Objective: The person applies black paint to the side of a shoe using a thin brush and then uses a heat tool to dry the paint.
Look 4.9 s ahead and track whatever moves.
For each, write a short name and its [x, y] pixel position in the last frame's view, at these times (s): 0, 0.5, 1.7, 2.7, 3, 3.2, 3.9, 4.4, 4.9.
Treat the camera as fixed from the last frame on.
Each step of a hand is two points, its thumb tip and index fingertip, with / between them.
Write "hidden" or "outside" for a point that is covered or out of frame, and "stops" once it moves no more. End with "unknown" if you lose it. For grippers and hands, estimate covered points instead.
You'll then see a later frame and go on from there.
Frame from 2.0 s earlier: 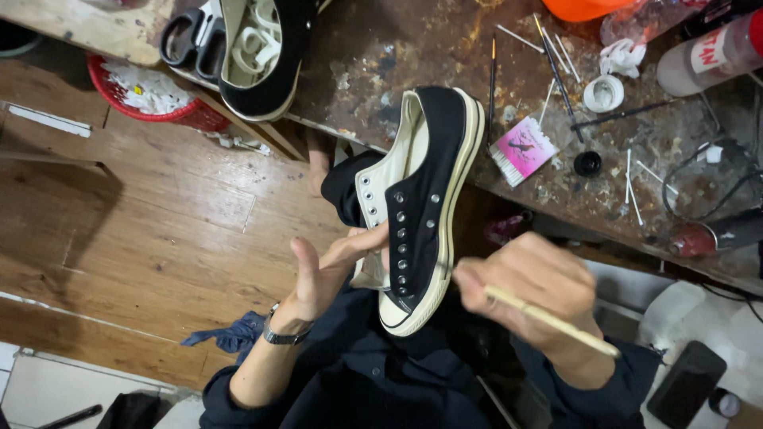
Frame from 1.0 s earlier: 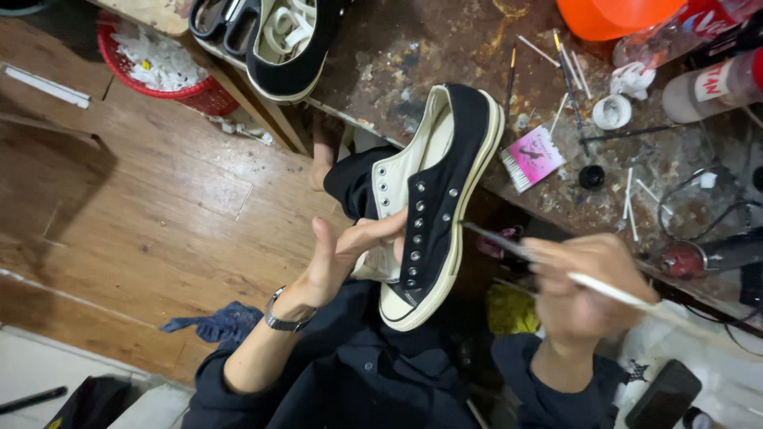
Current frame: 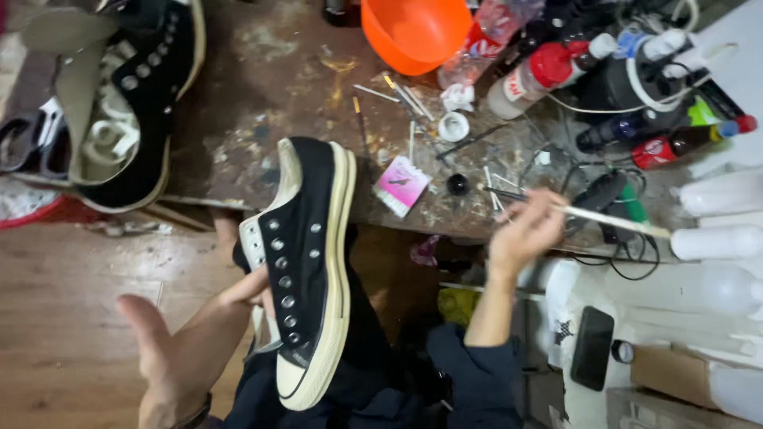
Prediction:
black canvas sneaker: [304, 268] [318, 251] [267, 289] [254, 293] [250, 296] [252, 295] [247, 295] stops
paintbrush with pale wooden handle: [578, 212] [526, 174] [395, 268] [375, 286] [376, 284] [375, 282] [370, 287] [388, 323] [385, 330]
left hand: [126, 305]/[271, 260] [143, 277]/[316, 231] [126, 295]/[278, 235] [125, 297]/[272, 236] [119, 299]/[272, 236] [121, 297]/[271, 235] [112, 297]/[271, 236] [115, 297]/[269, 233] [106, 297]/[270, 234]
right hand: [541, 196]/[530, 198] [493, 170]/[486, 174] [332, 317]/[334, 322] [304, 339]/[311, 339] [303, 334]/[311, 336] [303, 330]/[309, 335] [297, 336]/[304, 337] [297, 350]/[314, 354] [297, 350]/[301, 359]

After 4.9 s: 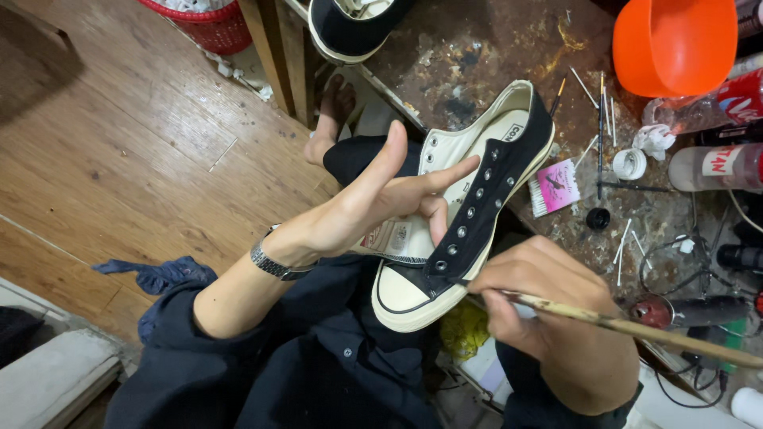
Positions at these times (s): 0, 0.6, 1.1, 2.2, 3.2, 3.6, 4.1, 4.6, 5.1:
black canvas sneaker: [463, 207] [462, 207] [463, 207] [465, 208] [470, 210] [468, 209] [471, 208] [500, 224] [491, 233]
paintbrush with pale wooden handle: [610, 322] [618, 330] [620, 345] [613, 318] [617, 318] [622, 334] [715, 326] [519, 373] [484, 349]
left hand: [398, 131]/[486, 162] [394, 127]/[479, 163] [396, 127]/[482, 159] [393, 126]/[483, 156] [401, 132]/[489, 159] [396, 131]/[484, 157] [385, 127]/[479, 149] [399, 159]/[490, 150] [424, 177]/[487, 151]
right hand: [485, 284]/[470, 292] [495, 286]/[482, 294] [494, 294]/[483, 297] [486, 285]/[477, 287] [483, 291]/[476, 294] [485, 288]/[476, 291] [681, 313]/[669, 286] [513, 375]/[540, 325] [403, 302]/[506, 331]

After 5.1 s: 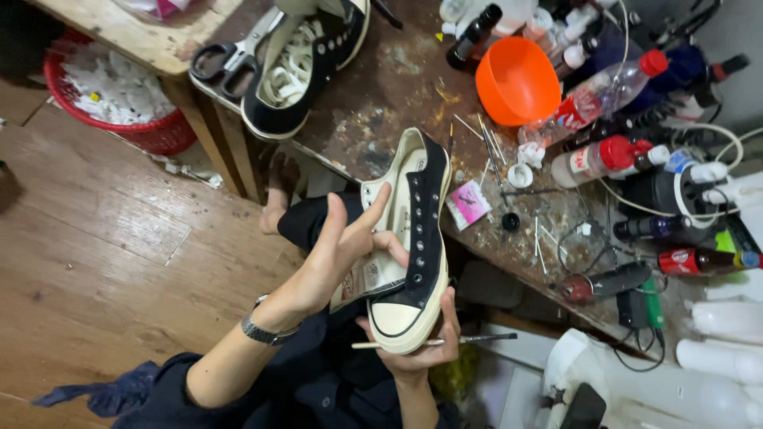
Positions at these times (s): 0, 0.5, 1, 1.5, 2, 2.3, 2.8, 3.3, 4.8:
black canvas sneaker: [408, 241] [422, 244] [419, 246] [438, 244] [424, 233] [375, 216] [328, 197] hidden [389, 299]
paintbrush with pale wooden handle: [434, 342] [454, 343] [445, 346] [449, 346] [435, 336] [435, 352] [490, 234] [476, 169] [468, 158]
thin black paintbrush: [451, 150] [451, 150] [451, 150] [451, 150] [451, 150] [451, 150] [451, 150] [451, 150] [575, 266]
left hand: [335, 202]/[390, 183] [227, 252]/[308, 184] [284, 302]/[284, 287] [318, 278]/[334, 288] [420, 307]/[400, 254] [393, 281]/[375, 248] [310, 245]/[301, 228] unknown
right hand: [360, 322]/[445, 320] [378, 318]/[477, 317] [373, 323]/[476, 322] [403, 322]/[499, 320] [370, 320]/[484, 304] [398, 371]/[461, 314] [492, 225]/[509, 196] [486, 155]/[482, 141] [569, 251]/[560, 245]

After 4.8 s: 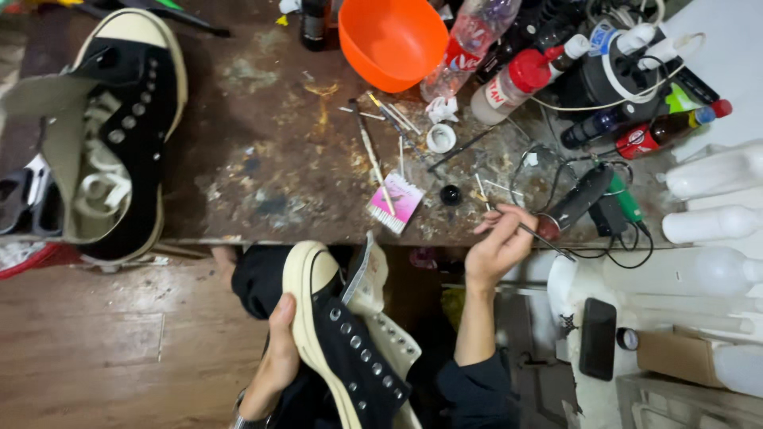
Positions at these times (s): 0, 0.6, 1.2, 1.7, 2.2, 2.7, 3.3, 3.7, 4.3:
black canvas sneaker: [352, 352] [344, 344] [349, 340] [352, 337] [339, 339] stops
thin black paintbrush: [527, 229] [502, 212] [505, 214] [479, 265] [411, 299] [413, 302] [413, 303] [410, 308] [414, 300]
left hand: [284, 296]/[322, 282] [280, 302]/[312, 290] [284, 299]/[319, 290] [315, 271]/[343, 274] [314, 263]/[351, 286] stops
right hand: [515, 218]/[504, 212] [490, 200]/[477, 200] [493, 202]/[482, 201] [480, 260]/[474, 257] [401, 296]/[397, 296] [391, 294]/[389, 296] [391, 295]/[388, 299] [390, 298]/[386, 304] [396, 294]/[391, 297]

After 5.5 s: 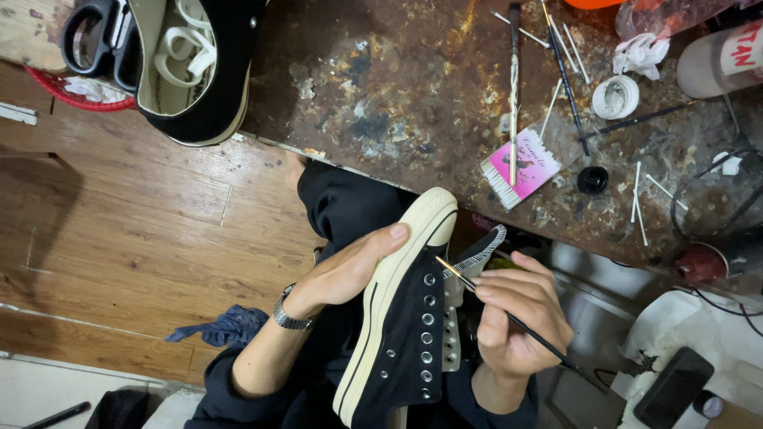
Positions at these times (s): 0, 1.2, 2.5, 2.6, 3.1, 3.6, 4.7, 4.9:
thin black paintbrush: [516, 322] [515, 327] [516, 325] [516, 326] [518, 329] [516, 332] [513, 342] [514, 344]
right hand: [494, 302]/[483, 296] [489, 304]/[481, 297] [494, 305]/[483, 298] [494, 305]/[483, 298] [490, 306]/[481, 300] [488, 306]/[478, 303] [473, 316]/[464, 316] [476, 309]/[461, 321]

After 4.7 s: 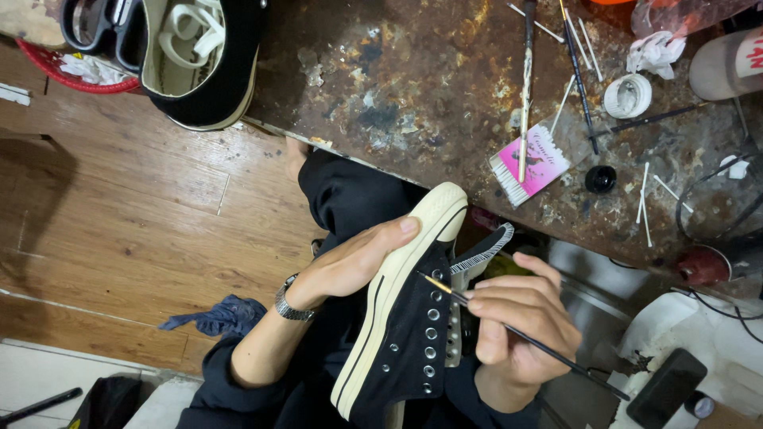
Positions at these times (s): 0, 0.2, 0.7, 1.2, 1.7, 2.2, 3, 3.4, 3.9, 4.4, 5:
thin black paintbrush: [522, 337] [523, 340] [522, 343] [533, 325] [536, 326] [537, 323] [558, 327] [561, 324] [568, 314] [570, 311] [545, 334]
right hand: [482, 310]/[472, 310] [485, 304]/[469, 315] [478, 311]/[466, 316] [500, 296]/[486, 297] [506, 298]/[492, 294] [507, 299]/[491, 295] [508, 286]/[488, 289] [507, 286]/[488, 285] [507, 282]/[490, 289] [506, 276]/[488, 283] [496, 299]/[480, 297]

